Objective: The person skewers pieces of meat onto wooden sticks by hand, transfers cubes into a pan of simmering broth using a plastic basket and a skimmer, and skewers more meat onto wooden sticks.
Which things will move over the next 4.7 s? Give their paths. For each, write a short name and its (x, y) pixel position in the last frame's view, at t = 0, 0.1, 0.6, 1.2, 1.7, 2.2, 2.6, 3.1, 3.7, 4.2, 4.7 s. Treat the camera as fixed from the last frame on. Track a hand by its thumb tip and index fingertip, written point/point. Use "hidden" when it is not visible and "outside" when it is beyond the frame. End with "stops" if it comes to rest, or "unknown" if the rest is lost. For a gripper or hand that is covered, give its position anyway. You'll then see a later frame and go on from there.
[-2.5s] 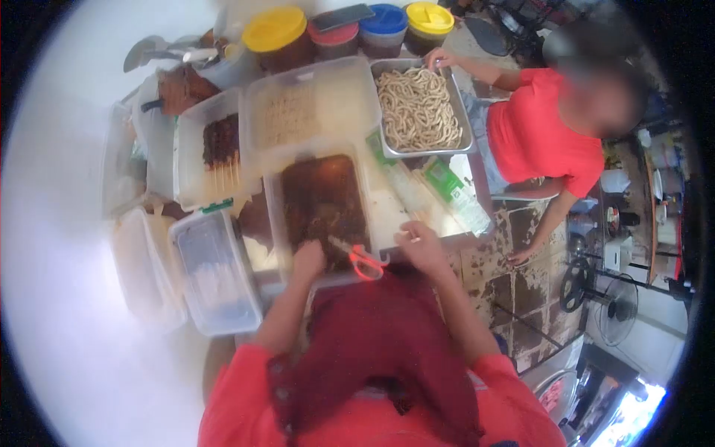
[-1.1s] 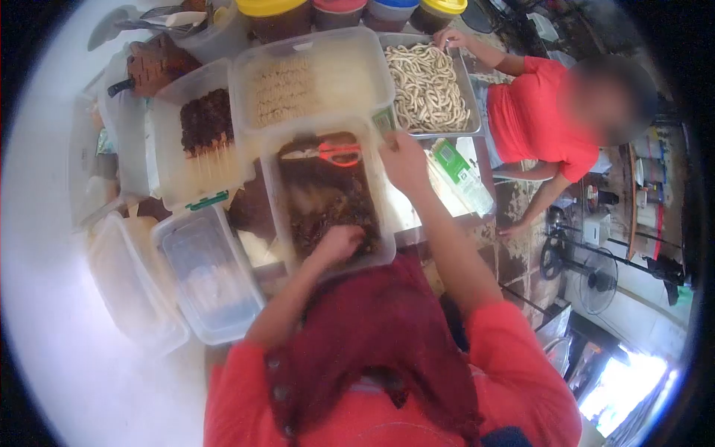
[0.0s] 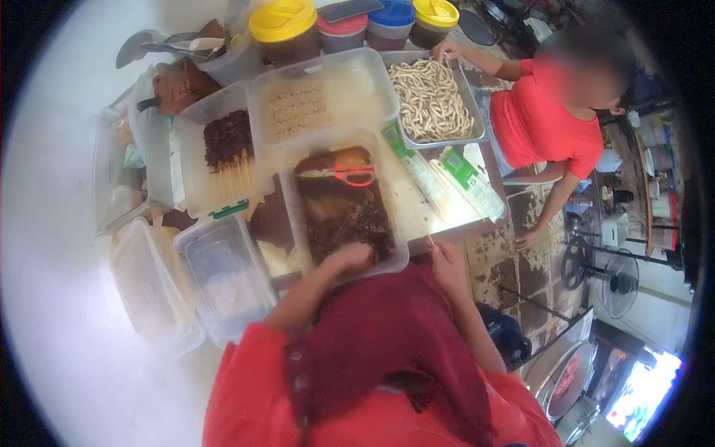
wooden skewer: (432, 241) (432, 242) (426, 246) (385, 239) (384, 242) (390, 233) (382, 235) (382, 236) (380, 235) (374, 144) hidden
left hand: (366, 264)/(368, 261) (366, 265)/(367, 262) (366, 252)/(369, 250) (343, 212)/(350, 208) (345, 213)/(351, 207) (348, 215)/(350, 212) (346, 212)/(353, 207) (339, 209)/(342, 205) (339, 207)/(344, 204) (348, 227)/(346, 227) (347, 238)/(345, 237)
right hand: (435, 247)/(429, 241) (435, 248)/(428, 244) (428, 253)/(422, 255) (416, 266)/(413, 266) (416, 268)/(415, 266) (422, 262)/(418, 260) (414, 263)/(413, 262) (415, 264)/(413, 262) (415, 264)/(413, 261) (389, 165)/(386, 159) (338, 110)/(339, 108)

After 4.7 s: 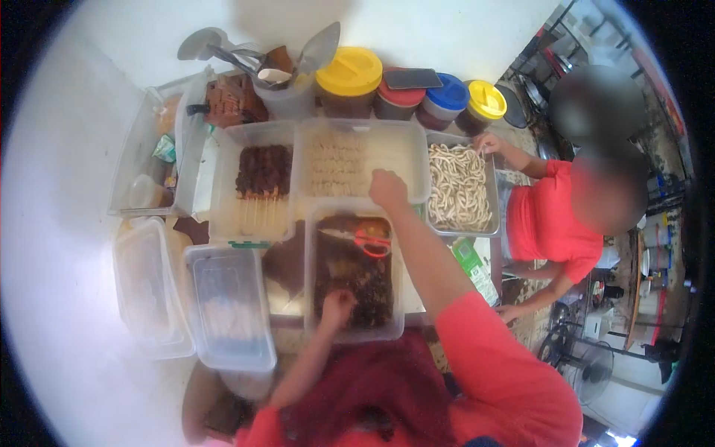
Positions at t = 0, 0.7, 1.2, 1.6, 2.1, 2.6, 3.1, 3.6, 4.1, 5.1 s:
wooden skewer: hidden hidden (382, 299) (387, 310) (371, 306) (383, 280) (395, 294) (395, 294) (393, 296) (385, 313)
small light-brown meat piece: hidden hidden (356, 260) (359, 273) (358, 284) (394, 302) (407, 322) (407, 322) (406, 325) (401, 333)
left hand: (351, 299)/(350, 298) (352, 298)/(352, 295) (343, 256)/(350, 255) (351, 261)/(357, 260) (350, 275)/(357, 276) (342, 320)/(337, 314) (338, 317)/(337, 314) (358, 285)/(357, 288) (359, 281)/(358, 280) (357, 270)/(356, 267)
right hand: (377, 183)/(378, 181) (368, 177)/(369, 176) (404, 333)/(402, 329) (408, 340)/(405, 337) (385, 332)/(385, 330) (398, 309)/(397, 311) (413, 325)/(411, 325) (412, 329)/(409, 329) (411, 333)/(409, 332) (406, 340)/(406, 342)

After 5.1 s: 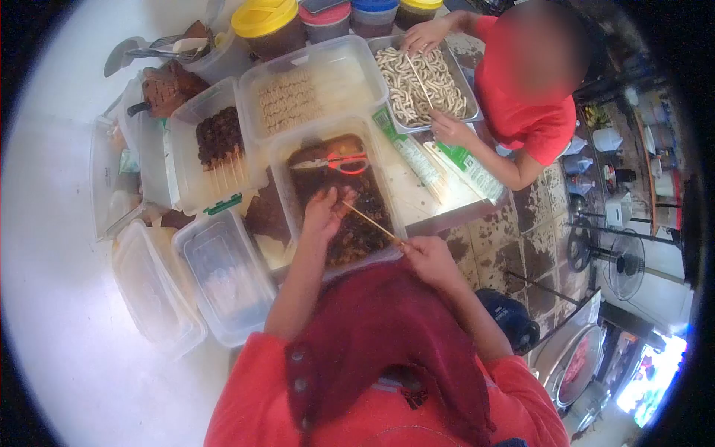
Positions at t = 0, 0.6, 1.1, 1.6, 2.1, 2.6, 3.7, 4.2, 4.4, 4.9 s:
wooden skewer: (372, 222) (369, 223) (381, 218) (377, 214) (381, 215) (383, 218) (388, 210) (387, 204) (389, 202) (382, 201)
small light-brown meat piece: (398, 241) (391, 240) (403, 238) (400, 236) (404, 236) (411, 233) (410, 231) (417, 227) (414, 226) (402, 226)
dark marinated meat piece: (338, 199) (342, 200) (350, 189) (351, 186) (351, 189) (349, 198) (356, 181) (355, 180) (353, 175) (354, 170)
left hand: (333, 189)/(333, 189) (335, 191)/(341, 191) (342, 181)/(348, 178) (341, 178)/(350, 174) (341, 181)/(351, 176) (344, 186)/(353, 184) (352, 167)/(356, 165) (344, 167)/(350, 164) (342, 160)/(352, 157) (341, 153)/(345, 150)
right hand: (405, 247)/(407, 250) (399, 247)/(397, 243) (412, 243)/(411, 245) (407, 242)/(406, 243) (410, 242)/(408, 242) (420, 238)/(418, 242) (420, 239)/(414, 239) (425, 233)/(418, 235) (424, 233)/(416, 235) (409, 235)/(401, 234)

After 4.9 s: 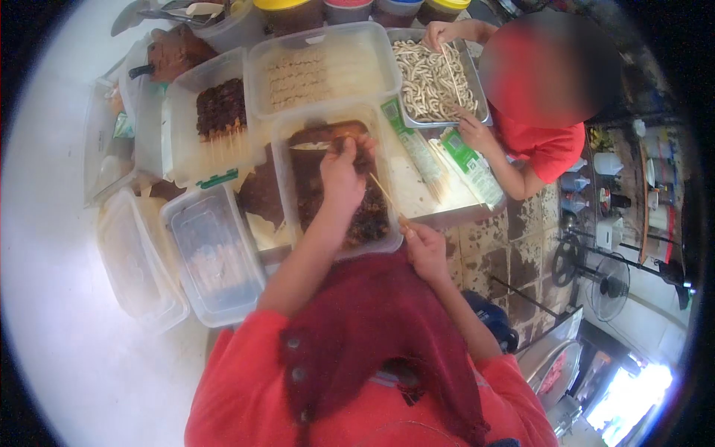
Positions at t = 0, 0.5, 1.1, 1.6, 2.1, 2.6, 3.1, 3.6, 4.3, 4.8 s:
wooden skewer: (384, 193) (386, 193) (383, 198) (379, 197) (367, 196) (354, 177) (347, 169) (358, 172) (369, 181) (364, 208)
small light-brown meat piece: (402, 221) (400, 220) (399, 224) (396, 224) (383, 220) (369, 200) (369, 198) (381, 205) (392, 214) (393, 235)
dark marinated meat piece: (361, 158) (364, 155) (358, 157) (354, 160) (346, 163) (354, 176) (358, 183) (370, 189) (380, 196) (378, 221)
left hand: (350, 139)/(353, 136) (354, 136)/(363, 135) (350, 143)/(358, 141) (342, 139)/(355, 139) (329, 145)/(343, 145) (343, 160)/(355, 162) (349, 164)/(360, 165) (335, 223)/(328, 214) (335, 187)/(339, 182) (327, 173)/(330, 169)
right hand: (408, 231)/(400, 228) (406, 229)/(400, 225) (406, 235)/(400, 230) (404, 236)/(398, 233) (390, 229)/(386, 230) (375, 209)/(374, 212) (374, 207)/(372, 209) (388, 211)/(384, 213) (398, 220)/(395, 223) (400, 244)/(398, 241)

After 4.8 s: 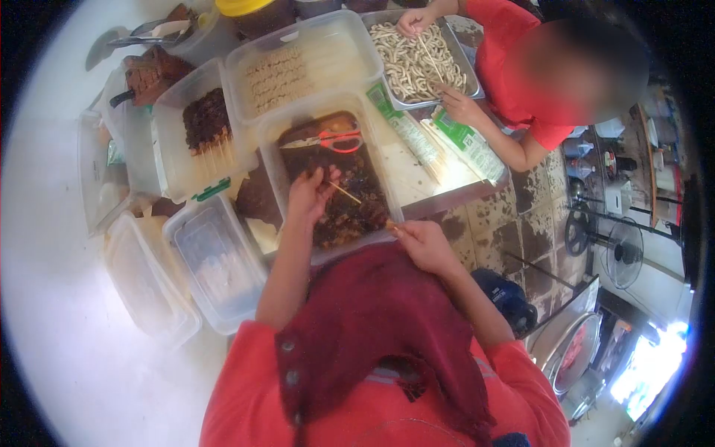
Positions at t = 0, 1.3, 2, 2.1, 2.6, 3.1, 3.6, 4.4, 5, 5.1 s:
wooden skewer: (357, 200) (366, 186) (367, 173) (367, 174) (355, 182) (351, 179) (351, 176) (357, 175) (362, 171) (363, 171)
small light-brown meat piece: (391, 225) (400, 213) (395, 210) (395, 209) (383, 215) (377, 210) (376, 202) (389, 206) stops
dark marinated meat piece: (374, 211) (383, 199) (381, 190) (380, 190) (368, 198) (364, 194) (363, 189) (372, 190) (378, 187) (378, 187)
dark marinated meat piece: (326, 179) (336, 162) (346, 143) (346, 143) (337, 152) (338, 160) (345, 169) (354, 173) (360, 170) (361, 169)
left hand: (318, 169)/(321, 164) (328, 149)/(338, 148) (333, 136)/(340, 129) (334, 136)/(342, 130) (323, 134)/(336, 132) (323, 142)/(337, 143) (331, 147)/(344, 145) (345, 223)/(345, 214) (328, 197)/(322, 187) (324, 194)/(318, 181)
right hand: (399, 233)/(398, 230) (408, 221)/(404, 220) (403, 220)/(398, 213) (401, 220)/(396, 213) (391, 224)/(389, 222) (384, 218)/(382, 215) (382, 210)/(380, 208) (394, 210)/(394, 210) stops

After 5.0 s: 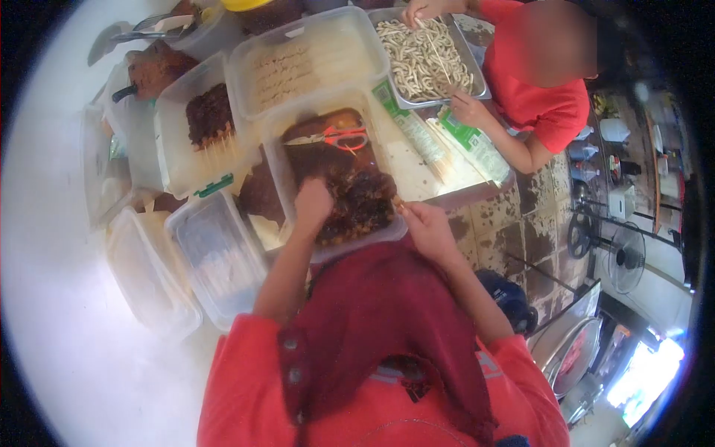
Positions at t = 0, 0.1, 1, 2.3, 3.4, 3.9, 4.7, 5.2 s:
left hand: (332, 195)/(326, 185) (328, 192)/(322, 179) (337, 230)/(333, 220) (320, 174)/(315, 171) (344, 228)/(342, 223) (334, 186)/(339, 180) (342, 183)/(340, 173) (339, 199)/(336, 198)

